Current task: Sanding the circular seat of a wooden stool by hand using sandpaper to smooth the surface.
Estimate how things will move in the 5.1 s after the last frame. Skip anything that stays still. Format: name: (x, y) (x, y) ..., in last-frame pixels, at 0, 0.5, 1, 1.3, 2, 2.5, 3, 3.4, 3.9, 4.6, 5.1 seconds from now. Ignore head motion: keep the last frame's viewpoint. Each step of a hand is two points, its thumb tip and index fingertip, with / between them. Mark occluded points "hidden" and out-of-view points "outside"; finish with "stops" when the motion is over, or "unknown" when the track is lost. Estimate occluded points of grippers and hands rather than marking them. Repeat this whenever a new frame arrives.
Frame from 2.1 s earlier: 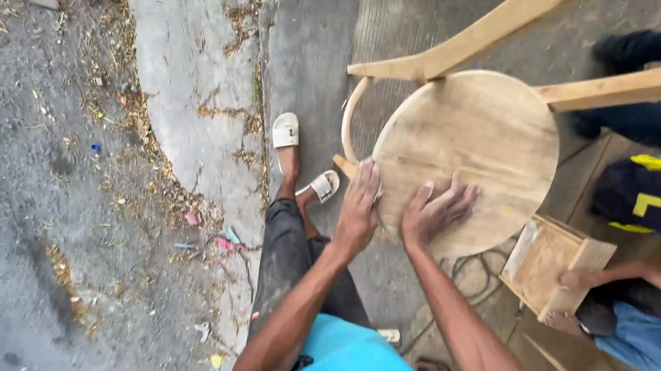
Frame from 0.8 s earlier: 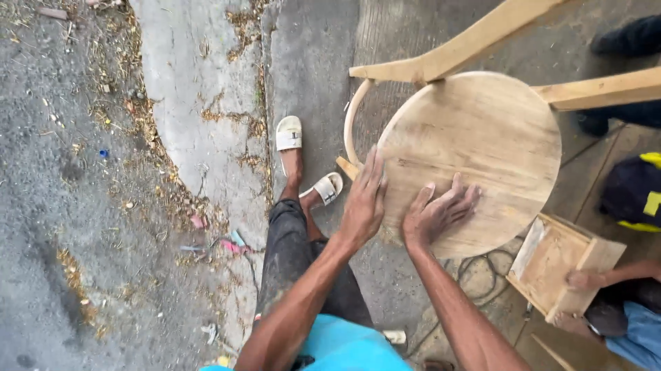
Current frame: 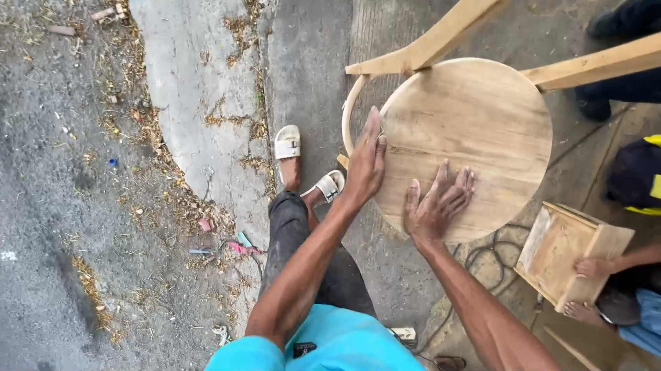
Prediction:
small gray sandpaper piece: (379, 134) (371, 193) (367, 186) (370, 202) (371, 187) (408, 85) (417, 187) (475, 257) (526, 227) (526, 220) (551, 165)
left hand: (384, 138)/(379, 111) (384, 206)/(377, 180) (377, 193)/(366, 169) (387, 208)/(370, 182) (382, 195)/(369, 173) (424, 91)/(420, 72) (434, 197)/(412, 183) (488, 247)/(478, 247) (511, 171)/(525, 154) (509, 169)/(521, 151) (508, 166)/(524, 146)
right hand: (415, 180)/(446, 160) (412, 178)/(445, 156) (413, 186)/(440, 166) (413, 185)/(440, 166) (412, 185)/(438, 167) (414, 186)/(442, 164) (425, 179)/(459, 158) (495, 249)/(470, 225) (514, 227)/(534, 222) (510, 218)/(530, 210) (543, 160)/(553, 150)

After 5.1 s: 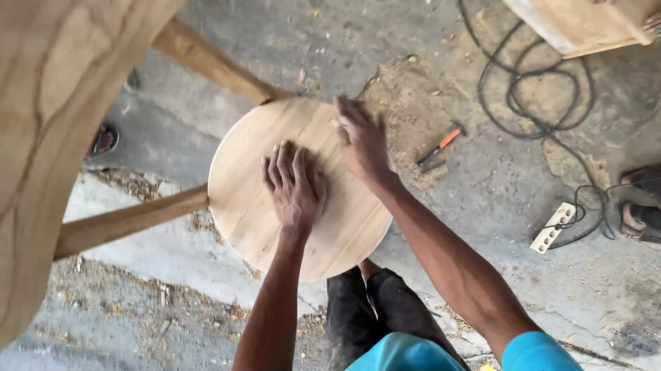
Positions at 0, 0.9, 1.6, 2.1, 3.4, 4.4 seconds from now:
small gray sandpaper piece: (348, 111) (287, 99) (288, 91) (288, 88) (401, 183) (391, 246)
left hand: (317, 169)/(302, 150) (308, 165)/(288, 143) (309, 162)/(288, 142) (306, 159)/(286, 142) (317, 172)/(299, 153) (323, 169)/(308, 152)
right hand: (336, 121)/(333, 103) (295, 119)/(275, 98) (291, 111)/(279, 105) (302, 106)/(287, 91) (398, 201)/(403, 178) (377, 254)/(397, 230)

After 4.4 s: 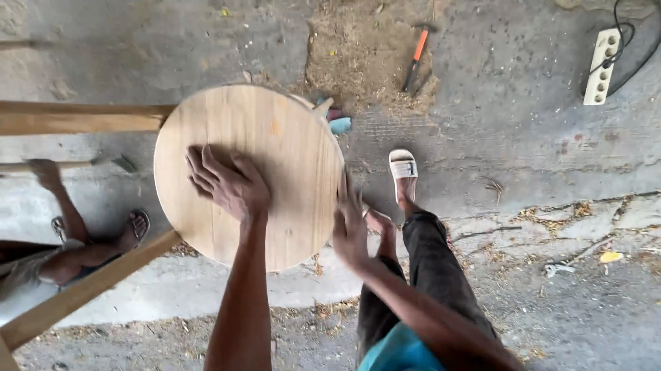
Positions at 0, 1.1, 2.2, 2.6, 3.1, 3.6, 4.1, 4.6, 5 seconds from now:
small gray sandpaper piece: (346, 191) (330, 248) (335, 246) (338, 241) (336, 242) (304, 102) (337, 136) (221, 82) (255, 84)
left hand: (235, 154)/(209, 147) (266, 154)/(226, 129) (286, 177)/(250, 137) (284, 179)/(250, 138) (284, 177)/(247, 136) (275, 163)/(230, 124) (277, 159)/(237, 119) (269, 166)/(239, 141) (259, 158)/(227, 123)
right hand: (339, 206)/(340, 172) (323, 257)/(335, 234) (316, 258)/(343, 240) (318, 251)/(334, 232) (318, 253)/(330, 231) (293, 116)/(293, 82) (332, 155)/(329, 121) (214, 100)/(203, 87) (258, 105)/(244, 88)

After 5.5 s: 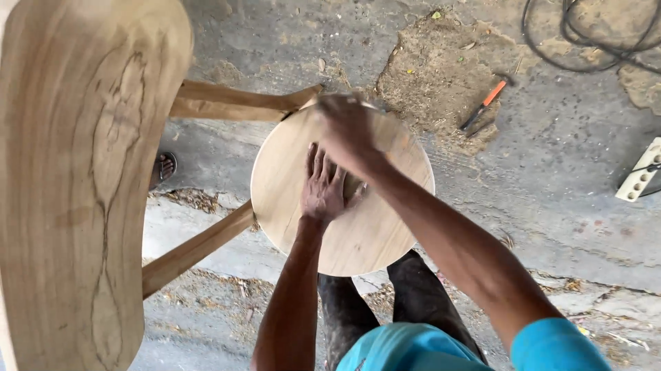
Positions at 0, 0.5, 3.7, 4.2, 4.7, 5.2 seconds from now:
small gray sandpaper piece: (333, 106) (435, 211) hidden hidden (561, 225) (550, 277)
left hand: (363, 188)/(351, 155) (366, 184)/(352, 145) (344, 273)/(313, 276) (322, 248)/(300, 262) (367, 283)/(395, 269) (319, 250)/(325, 251)
right hand: (326, 125)/(316, 110) (430, 210)/(432, 186) unknown

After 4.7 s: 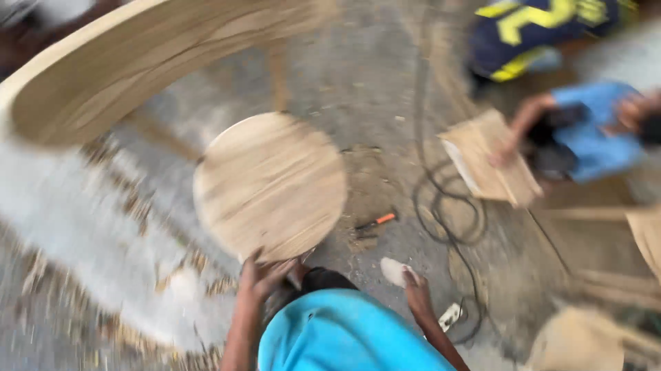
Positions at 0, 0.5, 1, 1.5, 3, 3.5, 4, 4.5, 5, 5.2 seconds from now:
small gray sandpaper piece: (396, 272) (375, 306) (320, 295) (298, 268) (331, 232) (318, 244) (344, 219) (359, 191) (357, 193) (334, 132)
left hand: (262, 246)/(285, 253) (242, 206)/(244, 210) (257, 223)/(264, 239) (242, 198)/(246, 202) (278, 216)/(281, 155) (301, 199)/(297, 143) (309, 189)/(289, 142) (311, 186)/(278, 155) (315, 182)/(282, 157) (314, 183)/(283, 158)
right hand: (405, 270)/(401, 266) (389, 302)/(387, 301) (332, 301)/(332, 296) (300, 265)/(299, 262) (323, 223)/(337, 230) (319, 234)/(333, 226) (332, 221)/(344, 207) (348, 190)/(360, 179) (351, 194)/(359, 178) (328, 145)/(330, 128)

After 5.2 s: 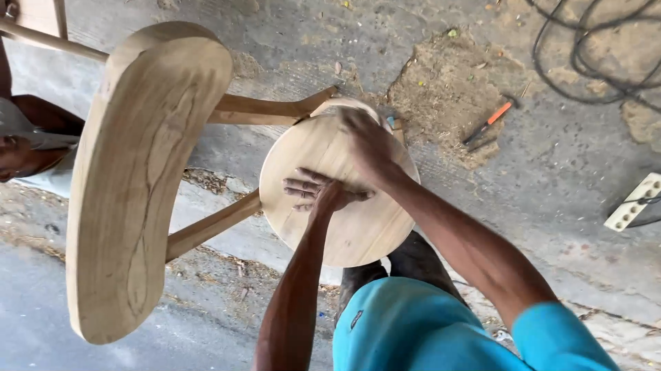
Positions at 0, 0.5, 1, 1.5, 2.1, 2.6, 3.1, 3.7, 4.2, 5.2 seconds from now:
small gray sandpaper piece: (348, 117) (395, 141) (410, 170) (382, 135) (422, 154) (412, 230) (407, 243) (421, 211) (390, 273) (412, 242)
left hand: (364, 182)/(317, 169) (365, 182)/(324, 171) (371, 194)/(338, 176) (374, 203)/(348, 179) (367, 205)/(344, 188) (364, 203)/(340, 185) (367, 204)/(339, 182) (376, 203)/(341, 181) (388, 221)/(346, 189) (369, 214)/(342, 189)
right hand: (351, 138)/(340, 118) (388, 156)/(381, 134) (406, 173)/(401, 146) (380, 149)/(377, 121) (410, 171)/(419, 151) (400, 234)/(410, 214) (387, 250)/(404, 233) (400, 224)/(420, 207) (376, 269)/(393, 259) (392, 250)/(408, 240)

